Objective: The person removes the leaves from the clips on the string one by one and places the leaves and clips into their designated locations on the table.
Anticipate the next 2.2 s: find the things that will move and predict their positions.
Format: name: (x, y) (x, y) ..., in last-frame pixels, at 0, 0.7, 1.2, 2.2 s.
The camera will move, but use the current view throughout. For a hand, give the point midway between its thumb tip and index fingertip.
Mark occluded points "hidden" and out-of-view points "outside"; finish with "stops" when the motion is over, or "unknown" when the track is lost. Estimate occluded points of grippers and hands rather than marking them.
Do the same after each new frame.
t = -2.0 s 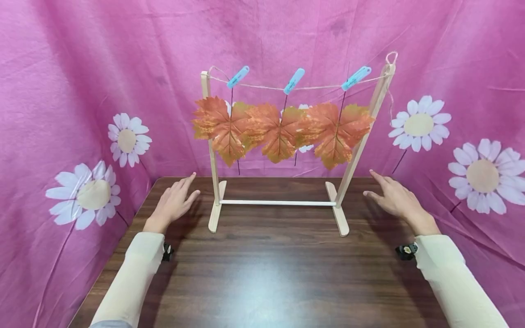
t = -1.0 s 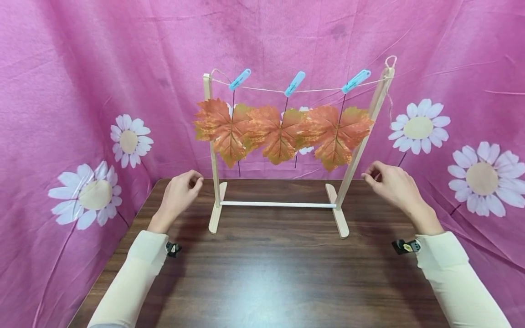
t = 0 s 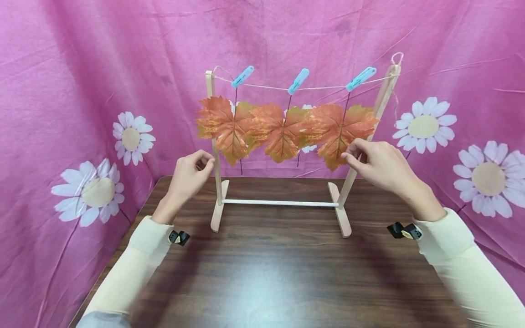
left hand: (216, 161) (222, 140) (228, 124) (234, 92)
right hand: (354, 158) (331, 141) (314, 128) (266, 78)

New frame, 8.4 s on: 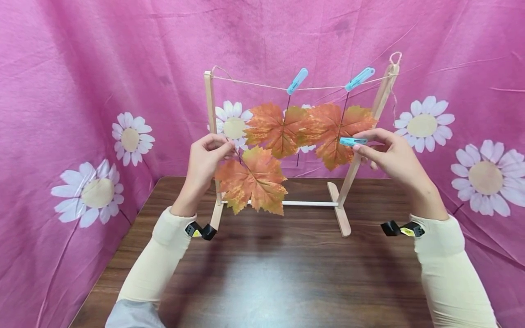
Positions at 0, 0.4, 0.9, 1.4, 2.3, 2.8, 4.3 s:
orange maple leaf: (253, 180) (256, 193) (266, 201) (270, 206) (273, 227) (271, 235) (275, 240)
light blue clothespin: (353, 141) (362, 151) (372, 160) (371, 172) (371, 185) (368, 193) (362, 203)
left hand: (236, 143) (241, 156) (244, 172) (243, 182) (246, 208) (245, 217) (244, 229)
right hand: (362, 143) (371, 153) (380, 162) (383, 174) (380, 187) (377, 194) (371, 204)

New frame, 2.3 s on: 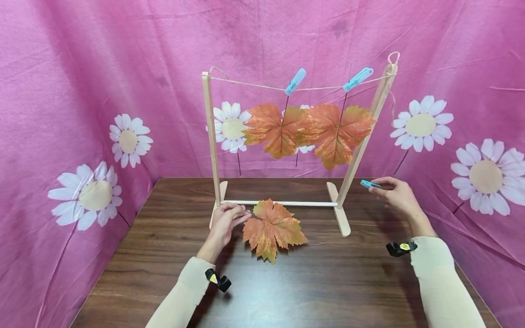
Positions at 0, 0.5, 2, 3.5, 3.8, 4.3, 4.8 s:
orange maple leaf: (272, 229) (270, 236) (274, 241) stops
light blue clothespin: (370, 185) (367, 193) (362, 203) stops
left hand: (245, 209) (244, 218) (243, 230) (235, 193) (236, 188) (240, 174) (246, 160)
right hand: (379, 187) (376, 194) (371, 204) (368, 174) (366, 166) (367, 155) (355, 145)

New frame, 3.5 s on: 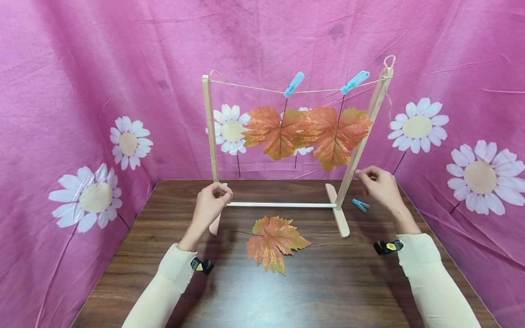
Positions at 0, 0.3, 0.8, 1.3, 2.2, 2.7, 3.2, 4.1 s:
left hand: (234, 194) (235, 189) (240, 175) (246, 162) (267, 143) (278, 127) (284, 113) (286, 95)
right hand: (366, 175) (364, 167) (364, 156) (353, 146) (327, 130) (317, 116) (307, 101) (307, 66)

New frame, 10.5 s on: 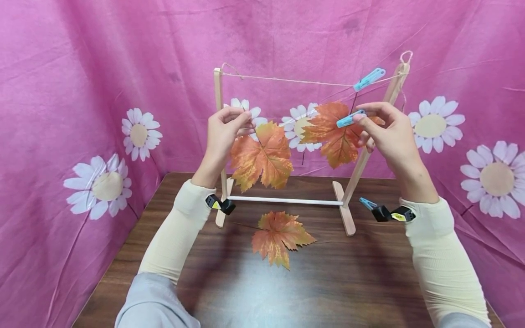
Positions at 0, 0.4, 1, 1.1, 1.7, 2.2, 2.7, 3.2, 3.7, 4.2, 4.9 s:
orange maple leaf: (262, 158) (262, 158) (262, 160) (262, 161) (261, 172) (261, 183) (262, 192) (265, 198) (270, 203) (279, 208) (282, 216)
light blue clothespin: (350, 118) (351, 121) (354, 124) (355, 124) (365, 134) (371, 144) (372, 150) (374, 155) (376, 160) (377, 169) (379, 183)
left hand: (253, 112) (253, 114) (252, 117) (251, 118) (248, 133) (246, 144) (246, 154) (247, 164) (251, 173) (255, 182) (256, 193)
right hand: (363, 112) (362, 115) (366, 119) (368, 120) (379, 133) (385, 139) (385, 150) (387, 156) (387, 162) (387, 172) (385, 186)

